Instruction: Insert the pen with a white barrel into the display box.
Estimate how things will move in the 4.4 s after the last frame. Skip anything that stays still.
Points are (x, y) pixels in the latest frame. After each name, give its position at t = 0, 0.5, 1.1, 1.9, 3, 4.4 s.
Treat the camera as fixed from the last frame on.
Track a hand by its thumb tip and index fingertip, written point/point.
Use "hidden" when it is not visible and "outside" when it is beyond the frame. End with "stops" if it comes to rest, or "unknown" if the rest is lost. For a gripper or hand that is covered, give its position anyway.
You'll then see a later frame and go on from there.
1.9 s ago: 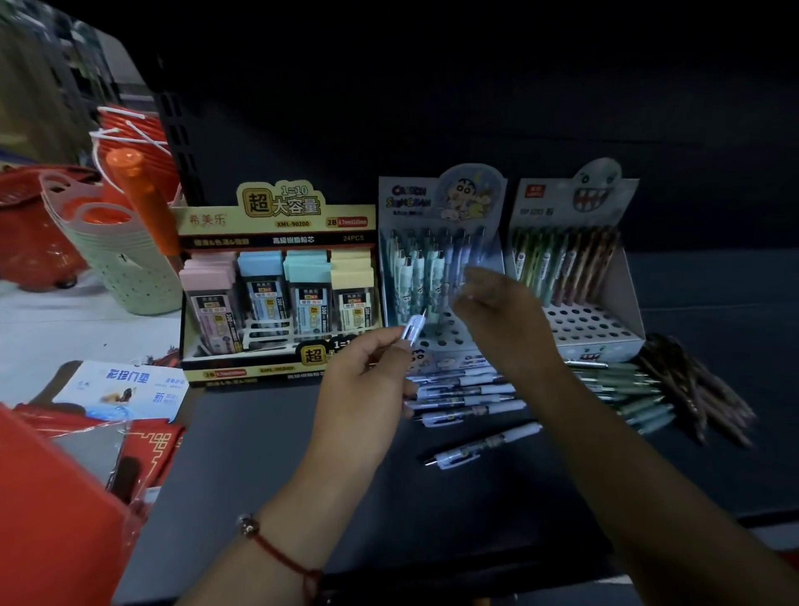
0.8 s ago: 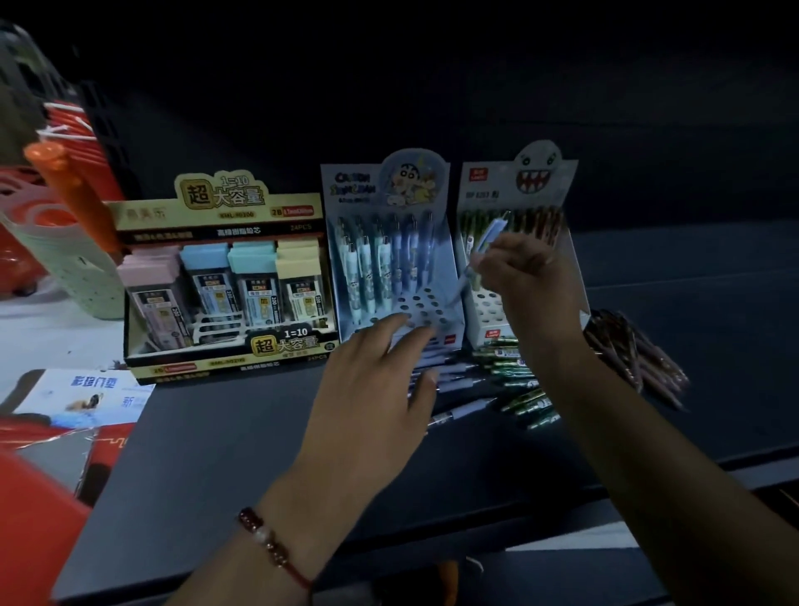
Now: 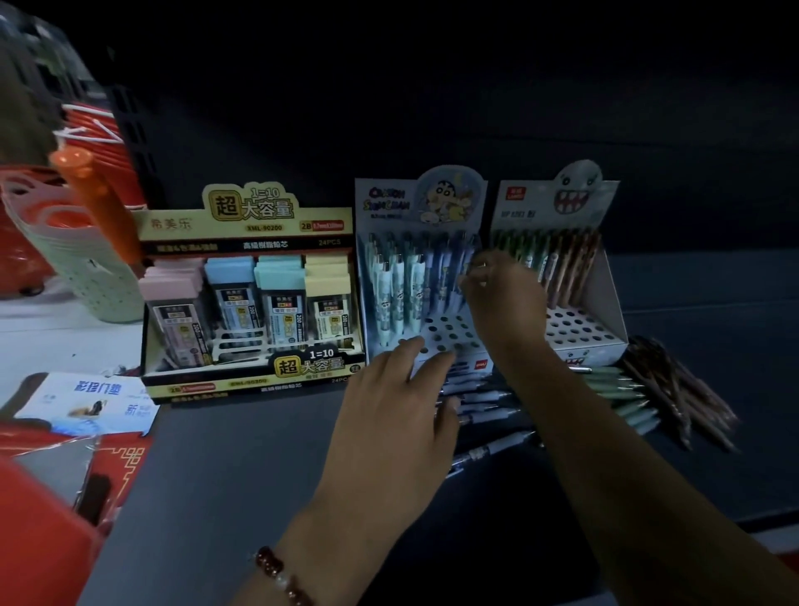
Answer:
white and lavender pen: (469, 272) (472, 280) (477, 292) (477, 292) (477, 292) hidden
white and lavender pen: (489, 449) (489, 449) (489, 449) (424, 465) (460, 587) (442, 280)
white and lavender pen: (481, 416) (481, 416) (469, 462) (454, 516) outside (356, 413)
white and lavender pen: (477, 397) hidden hidden (434, 434) (373, 548) (349, 410)
left hand: (455, 386)/(454, 330) (452, 390)/(453, 332) (417, 441)/(417, 368) (375, 496)/(375, 409) (399, 426)/(424, 451) (370, 353)/(373, 353)
right hand: (471, 271)/(472, 266) (468, 277)/(479, 253) (463, 468)/(448, 390) (435, 452)/(444, 429) (440, 564)/(413, 527) (432, 298)/(435, 297)

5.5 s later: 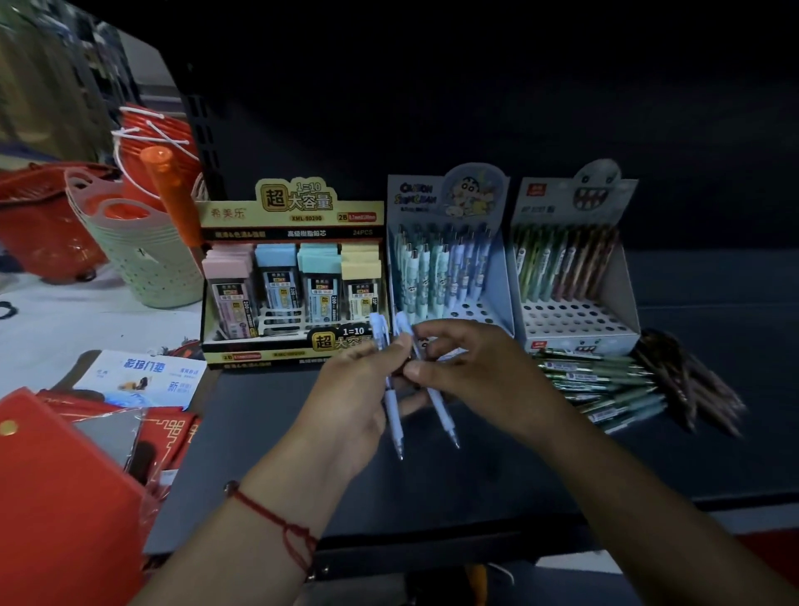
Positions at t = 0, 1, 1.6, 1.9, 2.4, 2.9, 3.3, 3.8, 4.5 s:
white and lavender pen: (428, 380) (502, 283) (482, 275) (474, 273) (470, 274) hidden hidden hidden hidden
white and lavender pen: (388, 386) (412, 394) (391, 378) (390, 366) (395, 365) (417, 374) (477, 370) (535, 279) (488, 276)
left hand: (414, 338)/(425, 344) (426, 338)/(444, 344) (399, 349)/(404, 342) (398, 344)/(402, 338) (402, 348)/(406, 336) (405, 340)/(411, 341) (444, 342)/(455, 340) (490, 380)/(482, 320) (456, 374)/(454, 318)
right hand: (403, 363)/(402, 330) (495, 282)/(507, 270) (475, 273)/(484, 266) (470, 273)/(476, 272) (472, 279)/(473, 278) (427, 331)/(418, 323) (464, 360)/(465, 345) (528, 277)/(538, 279) (493, 277)/(492, 276)

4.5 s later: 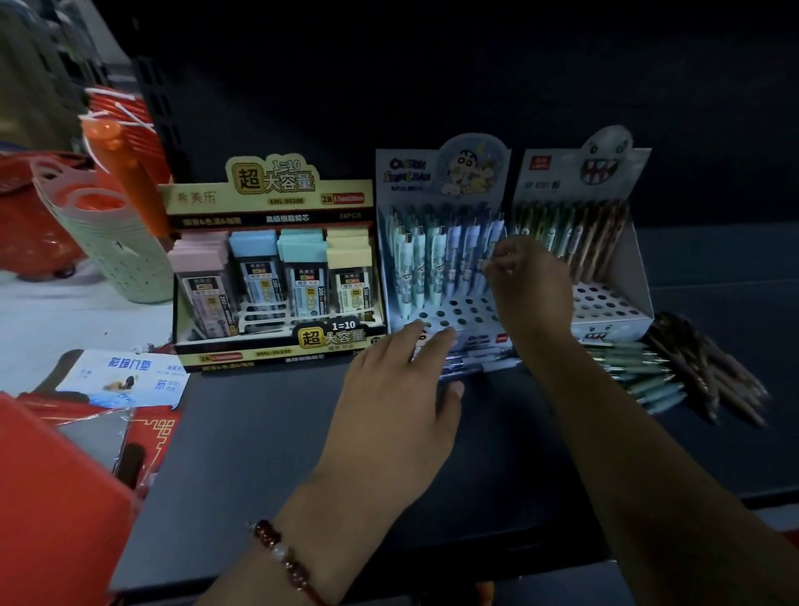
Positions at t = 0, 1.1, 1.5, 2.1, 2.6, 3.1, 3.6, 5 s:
white and lavender pen: (481, 367) (447, 385) (444, 436) (508, 546) (534, 434) (515, 294) (483, 260) hidden
white and lavender pen: (474, 360) (447, 392) (445, 461) outside (429, 564) (450, 463) (407, 408) (414, 399)
white and lavender pen: (472, 352) (447, 380) (442, 453) outside (425, 605) (455, 506) (402, 435) (383, 445)
left hand: (459, 371)/(454, 308) (412, 416)/(407, 350) (368, 456)/(359, 383) (402, 420)/(431, 441) (419, 414)/(413, 423) (442, 359)/(457, 365) (411, 335)/(427, 335) (409, 329)/(412, 343)
right hand: (494, 261)/(493, 260) (451, 380)/(447, 354) (440, 425)/(449, 427) (458, 494)/(416, 490) (499, 420)/(488, 389) (500, 301)/(504, 291) (466, 271)/(475, 264) (395, 394)/(390, 370)

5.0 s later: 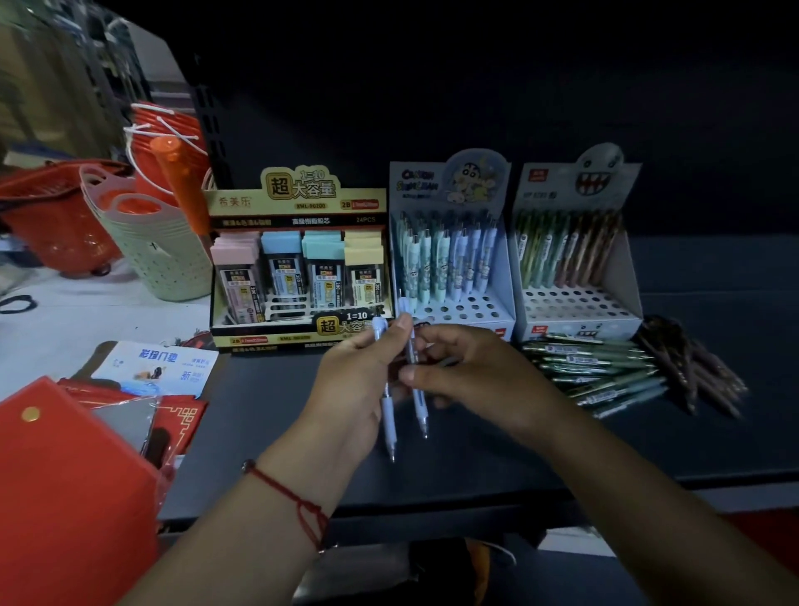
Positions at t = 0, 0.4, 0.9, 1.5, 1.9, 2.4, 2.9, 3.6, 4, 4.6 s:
white and lavender pen: (415, 369) (487, 361) (513, 310) (497, 261) (475, 263) (477, 263) hidden hidden hidden hidden
white and lavender pen: (386, 390) (402, 383) (437, 388) (400, 370) (401, 362) (405, 365) (407, 363) (500, 376) (531, 281) (493, 263)
left hand: (413, 315)/(417, 329) (424, 301)/(444, 323) (445, 323)/(456, 328) (426, 321)/(415, 311) (422, 322)/(417, 311) (427, 326)/(422, 320) (410, 313)/(427, 314) (482, 332)/(486, 325) (502, 373)/(487, 314) (488, 363)/(476, 307)
right hand: (400, 368)/(396, 346) (467, 367)/(468, 339) (502, 307)/(509, 291) (483, 263)/(495, 264) (466, 272)/(475, 276) (468, 279)/(479, 287) (443, 335)/(435, 332) (488, 366)/(493, 364) (520, 287)/(529, 282) (490, 270)/(495, 271)

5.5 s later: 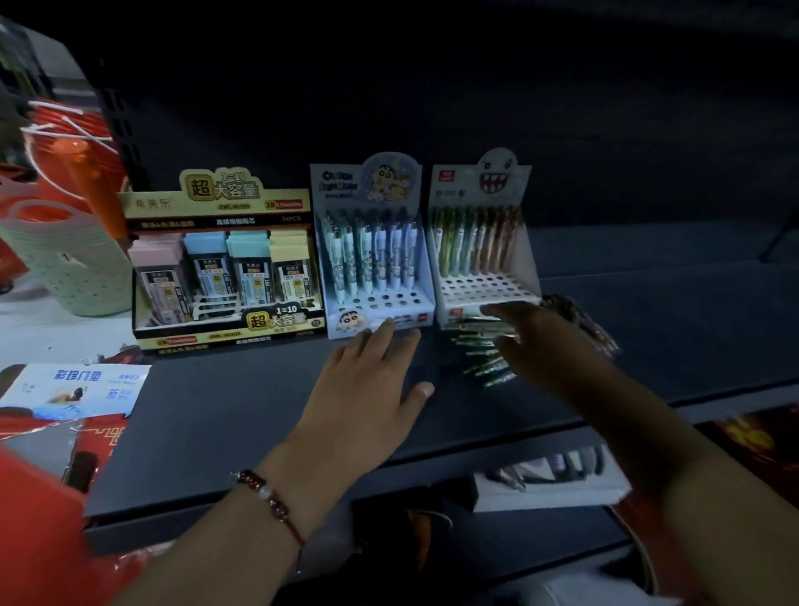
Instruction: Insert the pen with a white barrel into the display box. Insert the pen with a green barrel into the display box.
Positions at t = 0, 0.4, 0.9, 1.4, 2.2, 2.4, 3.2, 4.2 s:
gray-green pen: (499, 374) (499, 374) (493, 372) (479, 366) (507, 386) (484, 361) (510, 272) (469, 250)
olive green pen: (494, 364) (494, 364) (490, 366) (487, 354) (402, 342) (416, 348) (416, 322) (408, 325)
gray-green pen: hidden hidden hidden (488, 362) (407, 377) (419, 386) (416, 354) (404, 351)
gray-green pen: hidden hidden hidden (482, 365) (395, 381) (408, 388) (406, 355) (395, 353)
left hand: (431, 376)/(418, 315) (508, 444)/(490, 366) (475, 407)/(456, 343) (463, 393)/(436, 341) (399, 310)/(417, 323) (417, 313)/(433, 328) (418, 289)/(434, 300) (410, 289)/(423, 303)
right hand: (500, 336)/(480, 301) (551, 389)/(525, 338) (515, 371)/(499, 353) (494, 377)/(488, 368) (492, 380)/(485, 380) (484, 352)/(454, 349) (522, 261)/(508, 263) (480, 250)/(470, 253)

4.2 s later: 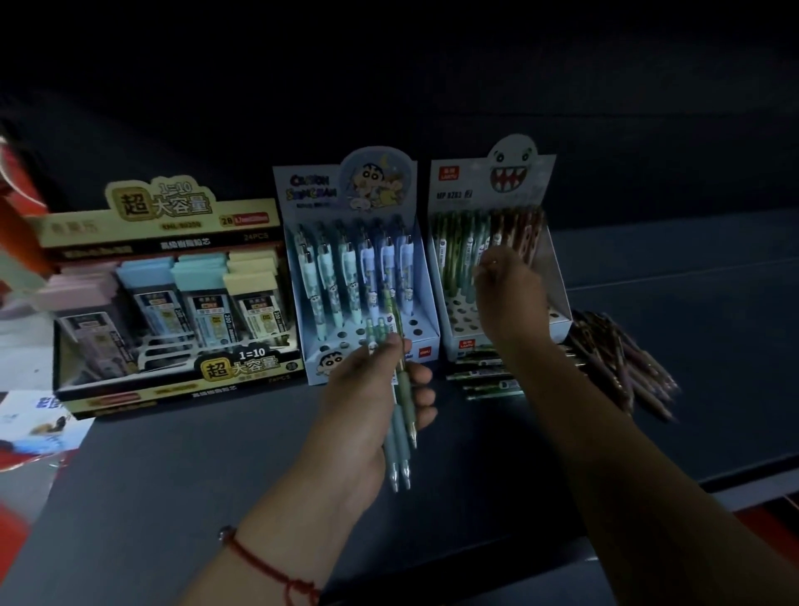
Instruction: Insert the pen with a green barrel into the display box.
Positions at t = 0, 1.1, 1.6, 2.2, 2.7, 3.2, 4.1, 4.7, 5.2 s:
olive green pen: (402, 371) (521, 351) (500, 271) (450, 256) (446, 255) hidden hidden hidden hidden
gray-green pen: (396, 412) (396, 432) (381, 417) (374, 418) (370, 409) (418, 400) (510, 313) (495, 262) (492, 256)
gray-green pen: (385, 415) (384, 431) (367, 419) (355, 420) (351, 412) (384, 420) (394, 409) (398, 391) (393, 390)
left hand: (401, 328)/(419, 344) (414, 359)/(425, 360) (394, 352)/(403, 353) (388, 355)/(394, 356) (374, 346)/(385, 344) (394, 349)/(404, 353) (403, 347)/(408, 347) (405, 346)/(407, 327) (403, 344)/(403, 326)
right hand: (492, 263)/(479, 267) (517, 296)/(500, 308) (501, 259)/(500, 259) (456, 251)/(466, 272) (454, 269)/(451, 260) (396, 414)/(395, 405) (497, 307)/(507, 315) (487, 270)/(488, 279) (497, 269)/(489, 279)

